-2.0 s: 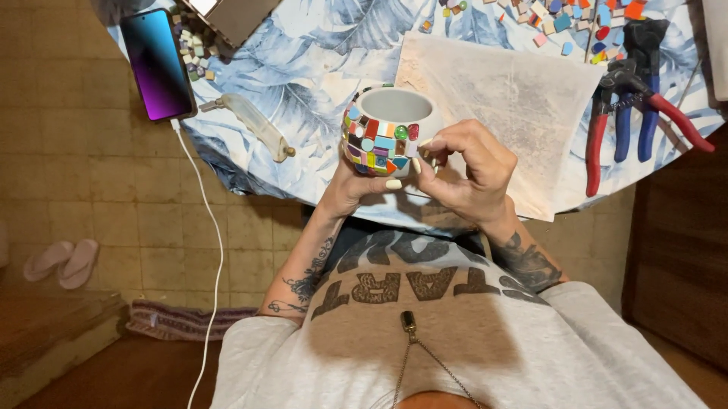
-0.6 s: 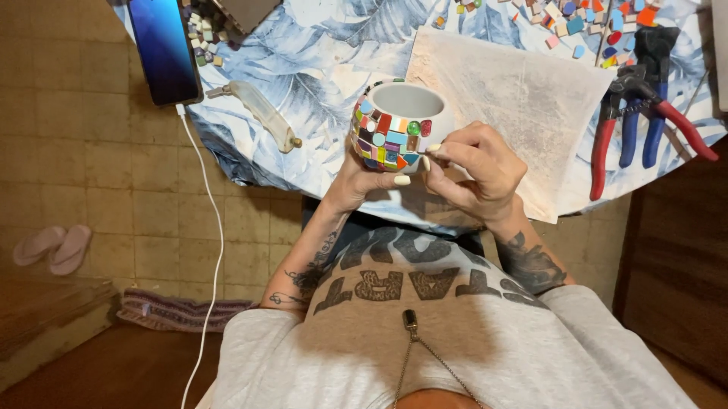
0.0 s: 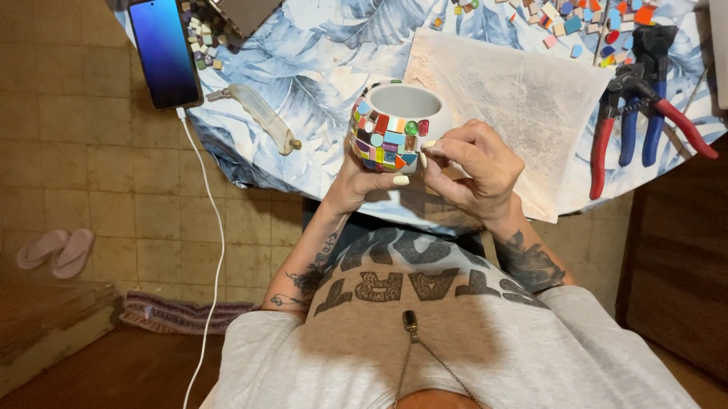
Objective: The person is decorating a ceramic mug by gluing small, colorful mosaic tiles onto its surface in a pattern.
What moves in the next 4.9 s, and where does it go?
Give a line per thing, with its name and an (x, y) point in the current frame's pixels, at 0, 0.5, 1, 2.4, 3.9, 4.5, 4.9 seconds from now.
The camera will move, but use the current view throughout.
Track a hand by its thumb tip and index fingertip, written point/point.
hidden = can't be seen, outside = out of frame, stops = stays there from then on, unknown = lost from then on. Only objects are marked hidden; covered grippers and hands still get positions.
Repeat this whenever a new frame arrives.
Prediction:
right hand: (427, 150)/(434, 152) (428, 150)/(435, 152) (427, 150)/(434, 152) (480, 145)/(501, 131) (441, 162)/(434, 162) (433, 172)/(435, 168) (457, 185)/(458, 166)

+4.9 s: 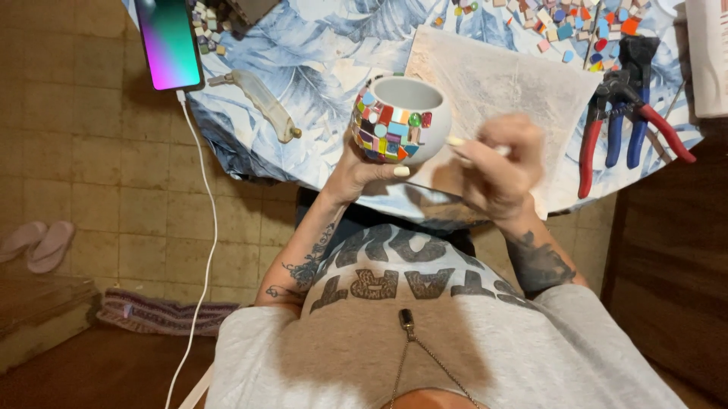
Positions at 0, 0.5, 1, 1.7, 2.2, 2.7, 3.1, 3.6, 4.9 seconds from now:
mosaic-tiled ceramic mug: (400, 119) (401, 121) (420, 96) (513, 107) (519, 105) (487, 99) (466, 96) (443, 116) (370, 118)
left hand: (413, 173)/(405, 116) (414, 171)/(405, 110) (453, 145)/(432, 108) (518, 205)/(451, 107) (507, 221)/(461, 121) (512, 193)/(455, 94) (471, 170)/(446, 86) (434, 182)/(429, 111) (383, 172)/(370, 119)
right hand: (460, 163)/(461, 146) (477, 179)/(471, 180) (459, 139)/(469, 96) (541, 140)/(517, 105) (542, 135)/(513, 103) (524, 147)/(521, 106) (503, 165)/(528, 128) (446, 188)/(535, 134) (602, 106)/(612, 81)

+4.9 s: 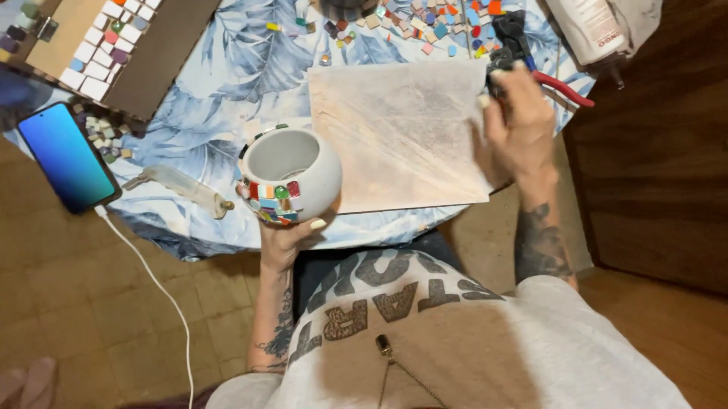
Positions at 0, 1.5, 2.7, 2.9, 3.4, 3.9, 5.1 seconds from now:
mosaic-tiled ceramic mug: (289, 175) (275, 177) (284, 174) (274, 178) (277, 182) (276, 183) (291, 170)
white glue bottle: (588, 25) (588, 25) (494, 78) (452, 125) (439, 126) (447, 126) (420, 61)
left hand: (319, 221)/(290, 175) (311, 222)/(279, 176) (307, 225)/(290, 170) (302, 226)/(292, 178) (296, 231)/(296, 186) (297, 232)/(296, 188) (318, 216)/(292, 167)
right hand: (487, 98)/(486, 76) (415, 60)/(410, 49) (501, 113)/(560, 20) (402, 193)/(504, 100) (366, 179)/(501, 101) (406, 166)/(473, 143) (407, 85)/(395, 53)

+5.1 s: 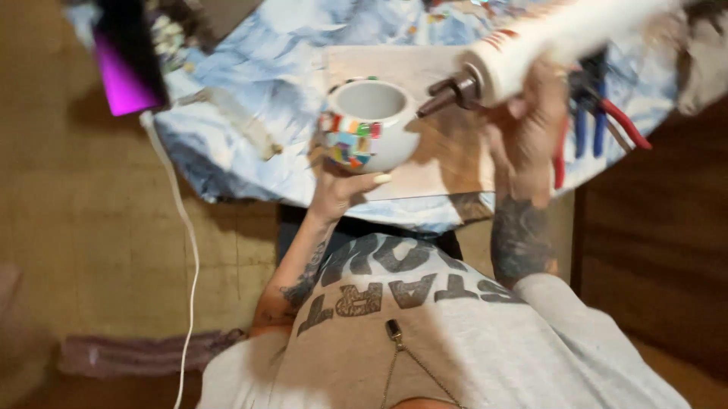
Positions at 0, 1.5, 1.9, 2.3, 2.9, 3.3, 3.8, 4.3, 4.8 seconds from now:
white glue bottle: (552, 43) (650, 40) stops
small amber mosaic tile: (410, 32) (410, 32) (410, 32) (410, 32) (410, 32) (411, 38) (400, 82) (394, 127) (388, 129)
right hand: (537, 62)/(522, 30) (466, 9)/outside (443, 9)/(443, 2) (441, 16)/(448, 16) (440, 18)/(450, 12) (413, 30)/(417, 19) (403, 63)/(406, 63) (387, 117)/(396, 106) (383, 120)/(380, 93)

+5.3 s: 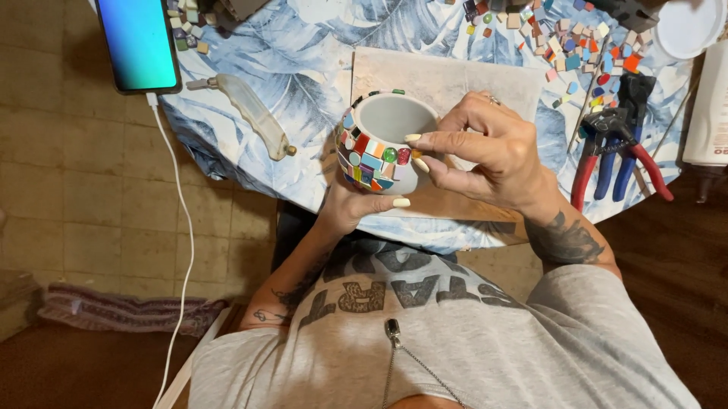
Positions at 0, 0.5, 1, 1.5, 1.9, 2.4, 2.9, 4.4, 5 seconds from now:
small amber mosaic tile: (416, 153) (415, 152) (418, 156) (418, 157) (417, 158) (414, 164) (419, 165) (424, 170) (424, 170)
left hand: (404, 200)/(400, 148) (405, 199)/(399, 147) (407, 202)/(401, 148) (408, 202)/(401, 150) (406, 204)/(404, 156) (417, 218)/(403, 157) (411, 214)/(396, 151) stops
right hand: (418, 157)/(417, 137) (417, 156)/(414, 136) (430, 160)/(416, 140) (429, 161)/(420, 146) (482, 163)/(461, 138) (460, 194)/(445, 187) (448, 185)/(435, 178) (435, 171)/(444, 164) (434, 169)/(443, 164)

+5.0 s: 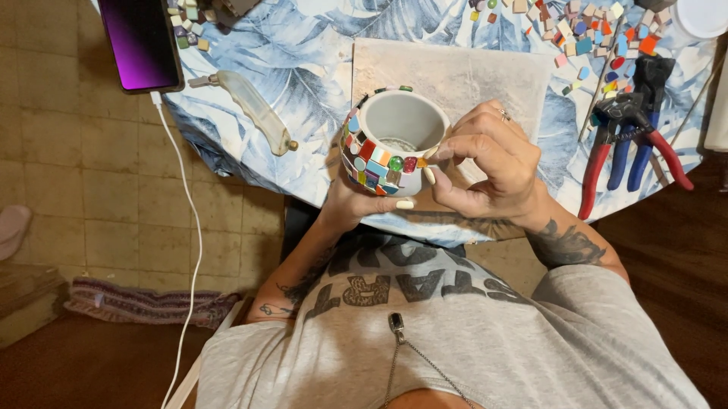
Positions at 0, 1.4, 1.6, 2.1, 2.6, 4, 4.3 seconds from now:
left hand: (410, 209)/(390, 140) (408, 206)/(405, 159) (412, 211)/(409, 168) (410, 212)/(407, 164) (409, 213)/(406, 166) (409, 209)/(403, 164) (407, 210)/(401, 162)
right hand: (427, 161)/(437, 156) (471, 288)/(459, 242) (461, 289)/(465, 242) (449, 270)/(468, 230) (485, 213)/(487, 197) (590, 163)/(575, 155) (562, 160)/(559, 153)

